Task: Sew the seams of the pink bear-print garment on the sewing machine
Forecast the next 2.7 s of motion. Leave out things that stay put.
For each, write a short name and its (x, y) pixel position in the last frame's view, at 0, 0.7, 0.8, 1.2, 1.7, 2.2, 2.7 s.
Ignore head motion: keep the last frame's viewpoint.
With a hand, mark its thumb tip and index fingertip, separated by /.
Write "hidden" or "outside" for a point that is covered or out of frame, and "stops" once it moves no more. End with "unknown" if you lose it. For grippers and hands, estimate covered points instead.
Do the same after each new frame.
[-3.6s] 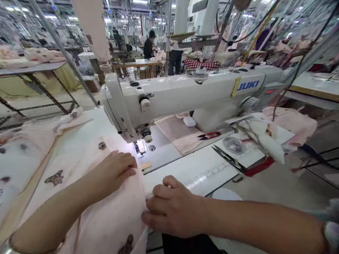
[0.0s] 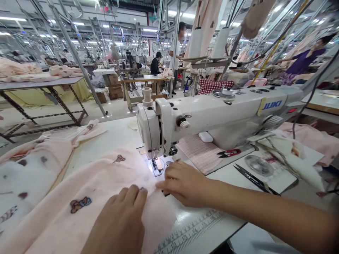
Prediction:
pink bear-print garment: (90, 201) (99, 194) (99, 193) (107, 184) (126, 200) (124, 203) (125, 198)
left hand: (127, 213)/(140, 204) (150, 184)/(158, 175) (150, 183)/(159, 174) (149, 175)/(154, 169) (152, 207)/(163, 194) (155, 192)/(159, 179) (154, 186)/(159, 175)

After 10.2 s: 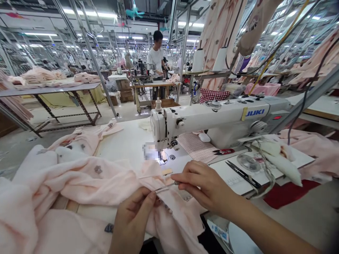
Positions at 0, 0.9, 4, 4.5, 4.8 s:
pink bear-print garment: (98, 201) (98, 201) (98, 182) (101, 188) (102, 191)
thin metal awl on a cord: (168, 186) (168, 182) (185, 207) (240, 150) (186, 196)
right hand: (180, 184)/(171, 178) (181, 176)/(174, 175) (190, 205)/(177, 205) (251, 144)/(252, 153) (175, 226)/(172, 197)

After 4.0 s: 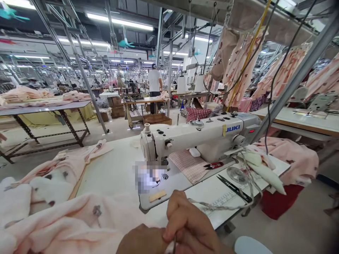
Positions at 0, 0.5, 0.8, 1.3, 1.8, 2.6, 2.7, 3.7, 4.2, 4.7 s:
pink bear-print garment: (79, 227) (83, 232) (84, 233) (62, 250) outside outside outside (75, 253) (80, 246) (79, 247)
thin metal awl on a cord: (175, 243) (221, 171) (178, 225) (163, 218) (148, 212) (148, 212) (148, 212) (154, 224) (164, 223) (173, 223)
right hand: (178, 240)/(167, 241) (229, 165)/(232, 173) outside/(165, 229) outside (159, 202)/(154, 209) (161, 201)/(154, 210) (161, 201)/(154, 210) (155, 228)/(144, 224) (161, 219)/(153, 206) (162, 220)/(164, 229)

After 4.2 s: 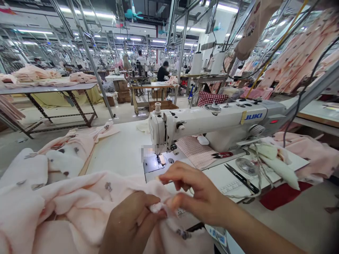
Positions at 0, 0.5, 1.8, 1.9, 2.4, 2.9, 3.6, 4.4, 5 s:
pink bear-print garment: (93, 212) (91, 213) (100, 210) (99, 211) (95, 212) (120, 208) (101, 219) (109, 216) (110, 216)
thin metal awl on a cord: (173, 201) (182, 202) hidden hidden (189, 231) (190, 205) (191, 206) (192, 208) (181, 210)
left hand: (157, 207)/(158, 208) (160, 205)/(157, 208) (159, 204)/(159, 209) (158, 205)/(158, 211) (167, 214)/(164, 225) (137, 184)/(131, 189) (171, 211)/(165, 218) (181, 217)/(176, 220) (181, 214)/(177, 218)
right hand: (172, 197)/(163, 185) (171, 199)/(173, 206) (169, 207)/(161, 201) (169, 205)/(164, 206) (182, 223)/(178, 227) (180, 212)/(171, 192) outside (187, 219)/(181, 199) (194, 206)/(185, 210)

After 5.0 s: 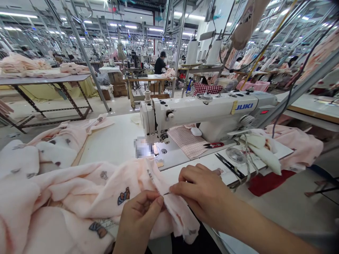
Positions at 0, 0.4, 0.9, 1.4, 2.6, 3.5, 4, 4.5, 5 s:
pink bear-print garment: (98, 199) (99, 200) (99, 200) (95, 194) (99, 194) (116, 195) (108, 194) stops
thin metal awl on a cord: (168, 193) (168, 193) (168, 195) hidden hidden hidden (207, 204) (192, 186) (177, 184)
left hand: (167, 196)/(164, 200) (167, 197)/(164, 201) (166, 197)/(163, 200) (182, 217)/(172, 201) (188, 206)/(179, 221) (125, 171)/(134, 167) (177, 199)/(176, 204) (172, 199)/(173, 207) (167, 190)/(170, 191)
right hand: (180, 189)/(172, 193) (179, 189)/(173, 193) (179, 193)/(172, 197) (177, 205)/(174, 206) (180, 185)/(175, 202) (190, 200)/(196, 210) (188, 220)/(185, 204) (175, 194)/(179, 182) (185, 181)/(183, 187)

